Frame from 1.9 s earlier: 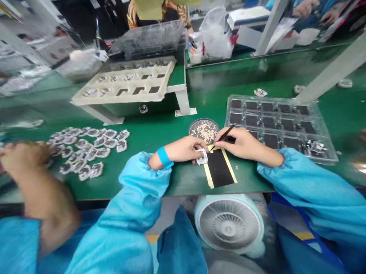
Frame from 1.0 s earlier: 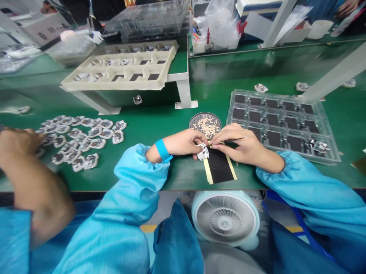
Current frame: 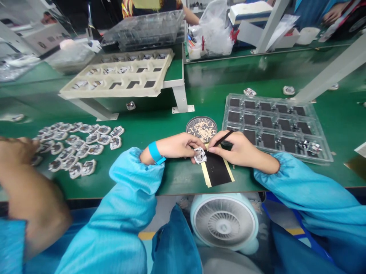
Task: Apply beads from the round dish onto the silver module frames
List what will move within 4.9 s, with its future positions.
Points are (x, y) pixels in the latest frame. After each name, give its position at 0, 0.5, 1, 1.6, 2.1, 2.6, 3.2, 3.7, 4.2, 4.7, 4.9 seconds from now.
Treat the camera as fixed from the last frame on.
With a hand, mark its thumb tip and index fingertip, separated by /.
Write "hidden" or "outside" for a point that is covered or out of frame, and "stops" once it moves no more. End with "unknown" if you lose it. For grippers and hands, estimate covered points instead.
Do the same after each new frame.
black tweezers: (222, 139) (229, 134) (337, 121) (334, 133) (251, 112) (237, 118) (227, 122) (227, 120) (230, 120) (227, 123) (227, 122)
silver-white module frame: (200, 155) (202, 155) (208, 156) (219, 149) (208, 141) (207, 130) (211, 127) (212, 128) (216, 126) (214, 129) (214, 129)
small circuit board: (312, 148) (312, 148) (312, 148) (316, 147) (241, 124) (220, 128) (211, 129) stops
left hand: (199, 158)/(208, 151) (198, 156)/(208, 150) (206, 154)/(209, 153) (220, 143)/(218, 139) (215, 135)/(212, 135) (202, 122)/(208, 123) (207, 131)/(213, 120) (213, 136)/(213, 119) (215, 135)/(212, 120) (216, 135)/(212, 123) (216, 133)/(213, 127)
right hand: (211, 151)/(209, 146) (220, 147)/(219, 144) (316, 127)/(319, 131) (316, 143)/(325, 143) (241, 121)/(245, 120) (224, 129)/(221, 125) (217, 130)/(218, 136) (217, 128)/(217, 136) (216, 132)/(216, 123) (214, 135)/(214, 127) (214, 135)/(214, 128)

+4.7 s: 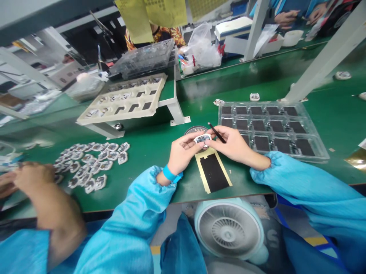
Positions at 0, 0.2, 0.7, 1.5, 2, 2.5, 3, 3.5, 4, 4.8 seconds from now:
black tweezers: (216, 132) (216, 132) (218, 129) (207, 130) (231, 119) (228, 124) (218, 140) (218, 140) (224, 140) (221, 143)
silver-white module frame: (202, 140) (202, 140) (204, 145) (174, 129) (138, 123) stops
silver-white module frame: (218, 102) (218, 102) (218, 102) (218, 102) (218, 102) (211, 103) (196, 144) (192, 153) stops
small circuit board: (202, 140) (203, 139) (205, 144) (174, 129) hidden hidden hidden hidden hidden hidden
left hand: (206, 145)/(203, 134) (207, 142)/(205, 137) (207, 146)/(206, 145) (173, 130)/(174, 133) (182, 126)/(180, 130) (215, 106)/(207, 104) (207, 153)/(200, 138) (204, 150)/(203, 145) (203, 147)/(202, 143) (204, 146)/(202, 142)
right hand: (205, 144)/(206, 137) (205, 144)/(206, 138) (208, 136)/(209, 135) (208, 134)/(208, 134) (225, 121)/(222, 130) (220, 129)/(219, 133) (213, 147)/(212, 143) stops

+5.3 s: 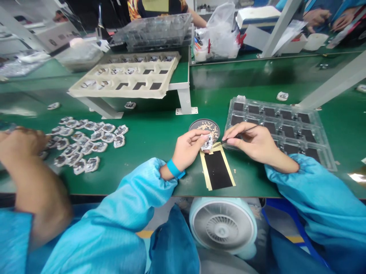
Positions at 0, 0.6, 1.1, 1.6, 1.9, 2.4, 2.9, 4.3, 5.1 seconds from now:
black tweezers: (234, 135) (240, 128) (240, 135) (229, 136) (229, 132) (227, 134) (231, 132) (227, 133) (229, 140)
silver-white module frame: (207, 142) (203, 139) (208, 144) (216, 139) (216, 136) (218, 138) (221, 137) (221, 138) (221, 140)
small circuit board: hidden (235, 132) (228, 138) (215, 138) (214, 136) (215, 138) (214, 138) (212, 138) (211, 140)
left hand: (212, 136)/(210, 134) (212, 141)/(207, 132) (214, 136)/(207, 138) (210, 137)/(213, 130) (216, 147)/(214, 129) (215, 145)/(215, 130) (217, 148)/(214, 132) (219, 143)/(215, 135) (212, 142)/(217, 136)
right hand: (228, 142)/(229, 139) (232, 136)/(233, 130) (227, 141)/(227, 138) (219, 143)/(224, 147) (220, 139)/(225, 146) (218, 141)/(226, 147) (219, 143)/(222, 136) (215, 143)/(223, 142) (221, 144)/(218, 137)

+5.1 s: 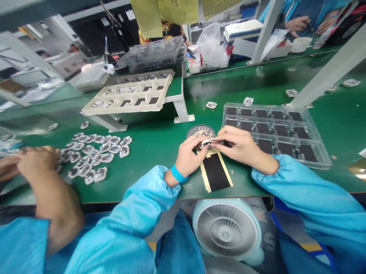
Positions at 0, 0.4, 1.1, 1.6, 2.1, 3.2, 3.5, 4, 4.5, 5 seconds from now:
black tweezers: (222, 142) (219, 143) (241, 124) (228, 133) (222, 139) (241, 134) (245, 135) (242, 136) (239, 138) (231, 140)
silver-white module frame: (206, 143) (206, 143) (157, 115) (134, 117) stops
silver-white module frame: (211, 105) (211, 105) (211, 105) (209, 106) (204, 138) (198, 141) (199, 143) (202, 146) stops
left hand: (207, 146)/(211, 139) (206, 144)/(210, 138) (171, 117)/(167, 118) (213, 108)/(204, 105) (211, 148)/(204, 132) (205, 144)/(198, 137) (207, 145)/(207, 139) (210, 145)/(205, 140) stops
right hand: (215, 147)/(212, 141) (213, 146)/(212, 142) (233, 124)/(228, 127) (220, 140)/(217, 137) (218, 147)/(215, 142) (226, 141)/(227, 136) (229, 141)/(230, 137) (228, 142)/(229, 137) (224, 144)/(225, 140) (221, 145)/(220, 142)

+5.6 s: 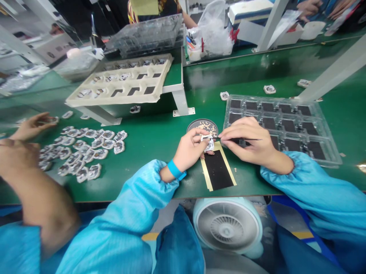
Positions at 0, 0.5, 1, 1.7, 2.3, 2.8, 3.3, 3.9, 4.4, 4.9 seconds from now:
black tweezers: (237, 139) (241, 132) (238, 129) (321, 139) outside hidden hidden hidden hidden outside
silver-white module frame: (207, 142) (207, 141) (206, 139) (207, 141) (202, 134) (202, 133) (201, 134) (199, 133) (194, 130) (197, 130)
clear plastic tray with black pads: (278, 127) (278, 127) (278, 127) (278, 127) outside hidden hidden hidden hidden hidden
left hand: (212, 140)/(208, 135) (210, 134)/(208, 132) (209, 132)/(206, 131) (213, 138)/(207, 134) (205, 130)/(199, 126) (205, 129)/(200, 125) (204, 130)/(200, 128) (202, 129)/(198, 127) (199, 125)/(194, 125) (198, 124)/(194, 124)
right hand: (225, 143)/(223, 139) (225, 142)/(225, 136) (229, 139)/(227, 133) (299, 144)/(303, 141) outside unknown

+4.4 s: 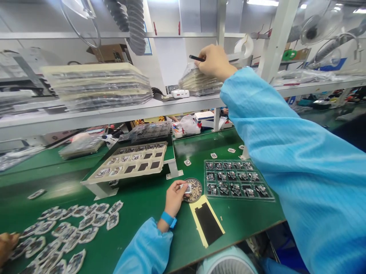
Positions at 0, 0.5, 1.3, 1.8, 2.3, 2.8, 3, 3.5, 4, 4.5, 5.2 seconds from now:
black tweezers: (197, 58) (205, 112) (212, 163) (219, 165) (214, 178) (213, 179) (212, 179) (212, 178) (212, 180) (211, 182) (211, 184)
silver-white module frame: (187, 188) (188, 188) (194, 189) (198, 189) stops
small circuit board: (210, 165) (210, 165) (210, 165) (210, 171) (199, 188) stops
left hand: (189, 183)/(186, 184) (189, 183)/(186, 183) (196, 188)/(196, 184) (202, 181)/(199, 183) (193, 182)/(196, 181) (200, 191)/(199, 180) (202, 192)/(198, 180) (202, 191)/(201, 180) (204, 191)/(200, 181) (203, 191)/(200, 181) (202, 190)/(201, 186)

